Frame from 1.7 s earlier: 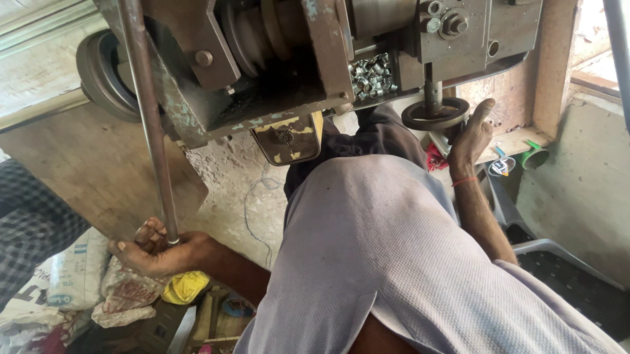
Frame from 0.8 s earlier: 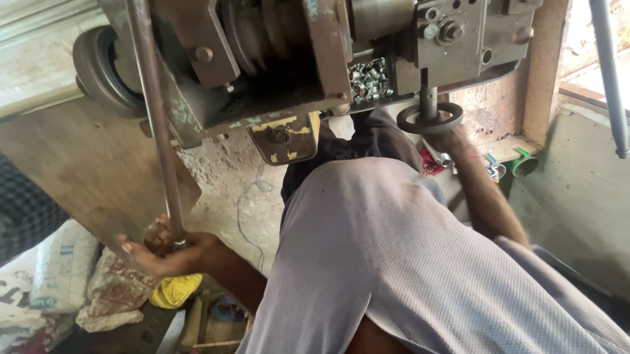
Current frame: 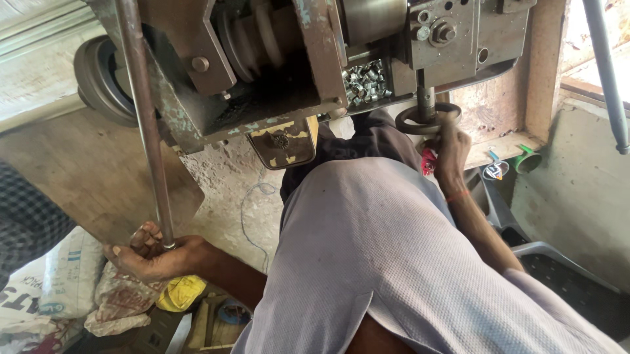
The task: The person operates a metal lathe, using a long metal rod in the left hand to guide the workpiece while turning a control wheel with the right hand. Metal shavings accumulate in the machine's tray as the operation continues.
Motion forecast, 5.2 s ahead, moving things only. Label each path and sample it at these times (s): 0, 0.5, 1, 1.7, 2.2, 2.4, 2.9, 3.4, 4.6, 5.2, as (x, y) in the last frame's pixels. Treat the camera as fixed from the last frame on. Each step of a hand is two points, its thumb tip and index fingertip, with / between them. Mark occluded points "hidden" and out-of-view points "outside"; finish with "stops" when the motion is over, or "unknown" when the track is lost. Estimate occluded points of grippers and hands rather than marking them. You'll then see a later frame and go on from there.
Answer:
left hand: (123, 253)/(111, 240) (126, 258)/(112, 241) (128, 255)/(118, 238) (140, 234)/(112, 245) (145, 235)/(123, 243) (124, 251)/(113, 237) (157, 228)/(127, 245) (163, 222)/(123, 249) (125, 254)/(112, 238) (166, 226)/(127, 246)
right hand: (448, 117)/(429, 131) (489, 108)/(451, 131) (446, 115)/(439, 124) (409, 138)/(402, 141) (446, 115)/(427, 129) (478, 110)/(444, 116) (406, 127)/(407, 140) (403, 140)/(409, 141) (477, 110)/(443, 118) (412, 129)/(407, 138)

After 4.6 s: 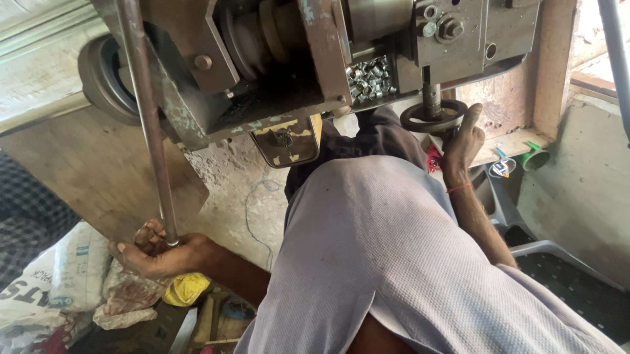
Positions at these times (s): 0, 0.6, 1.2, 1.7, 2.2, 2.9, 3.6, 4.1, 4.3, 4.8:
left hand: (128, 254)/(116, 238) (168, 226)/(129, 246) (132, 256)/(124, 235) (126, 252)/(114, 237) (123, 251)/(110, 239) (129, 253)/(111, 241) (160, 226)/(126, 248) (119, 248)/(108, 240) (121, 248)/(107, 241) (127, 250)/(111, 240)
right hand: (481, 108)/(447, 115) (415, 126)/(410, 135) (423, 122)/(421, 114) (444, 121)/(442, 116) (482, 110)/(449, 112) (403, 120)/(405, 126) (411, 127)/(418, 131) (406, 132)/(407, 133) (465, 115)/(442, 114) (493, 104)/(463, 134)

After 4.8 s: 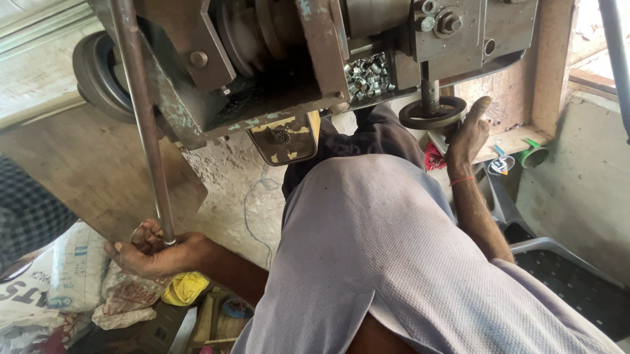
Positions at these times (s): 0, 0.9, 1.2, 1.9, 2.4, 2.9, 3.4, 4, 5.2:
left hand: (124, 249)/(108, 239) (132, 257)/(118, 240) (117, 253)/(103, 240) (148, 222)/(119, 240) (127, 251)/(114, 237) (146, 232)/(121, 246) (138, 238)/(115, 244) (137, 235)/(116, 245) (158, 223)/(124, 248)
right hand: (494, 103)/(463, 133) (422, 117)/(416, 111) (422, 133)/(417, 128) (485, 106)/(448, 118) (450, 114)/(434, 126) (419, 139)/(417, 135) (411, 140)/(408, 134) (476, 111)/(448, 111) (412, 142)/(411, 136)

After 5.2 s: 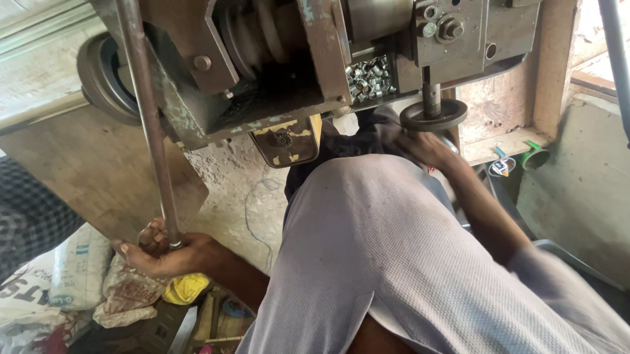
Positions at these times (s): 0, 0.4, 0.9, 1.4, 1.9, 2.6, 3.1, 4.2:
left hand: (163, 224)/(129, 248) (129, 255)/(113, 240) (127, 252)/(114, 239) (157, 227)/(127, 245) (161, 224)/(126, 244) (133, 253)/(118, 239) (164, 230)/(132, 247) (167, 223)/(127, 244)
right hand: (414, 143)/(413, 137) (410, 134)/(412, 133) (434, 119)/(422, 135) (497, 103)/(455, 121) (446, 112)/(443, 121) (415, 139)/(413, 135) (447, 117)/(432, 128) (449, 126)/(441, 125)

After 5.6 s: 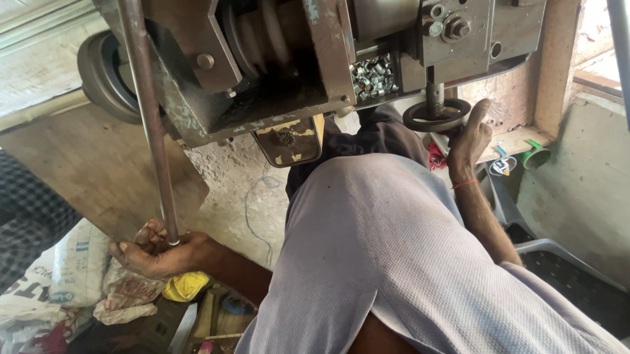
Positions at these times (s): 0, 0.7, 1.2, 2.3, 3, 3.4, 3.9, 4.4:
left hand: (146, 232)/(124, 245) (162, 226)/(125, 245) (131, 254)/(127, 242) (148, 233)/(122, 248) (148, 229)/(122, 246) (140, 255)/(129, 240) (149, 232)/(125, 248) (126, 256)/(115, 240)
right hand: (486, 103)/(447, 112) (449, 120)/(443, 122) (424, 121)/(418, 116) (490, 106)/(451, 121) (452, 125)/(446, 123) (426, 118)/(414, 115) (424, 121)/(434, 115) (486, 108)/(448, 117)

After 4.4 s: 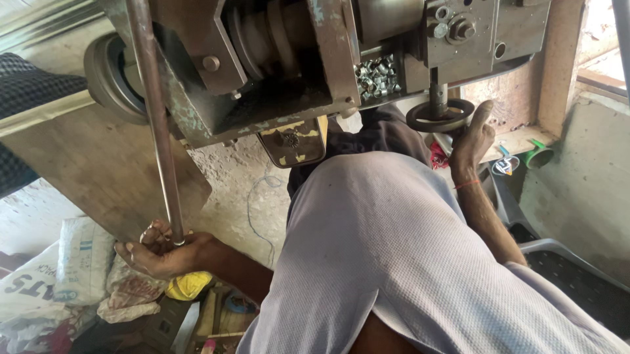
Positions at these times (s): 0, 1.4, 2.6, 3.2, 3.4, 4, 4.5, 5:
left hand: (130, 253)/(119, 237) (171, 222)/(134, 243) (149, 243)/(131, 244) (162, 225)/(134, 244) (143, 250)/(128, 236) (160, 228)/(135, 243) (136, 249)/(123, 238) (158, 230)/(132, 243)
right hand: (491, 107)/(452, 116) (414, 133)/(414, 133) (498, 104)/(457, 122) (445, 129)/(436, 133) (415, 131)/(415, 133) (444, 121)/(442, 112) (486, 111)/(454, 107) (453, 117)/(436, 129)

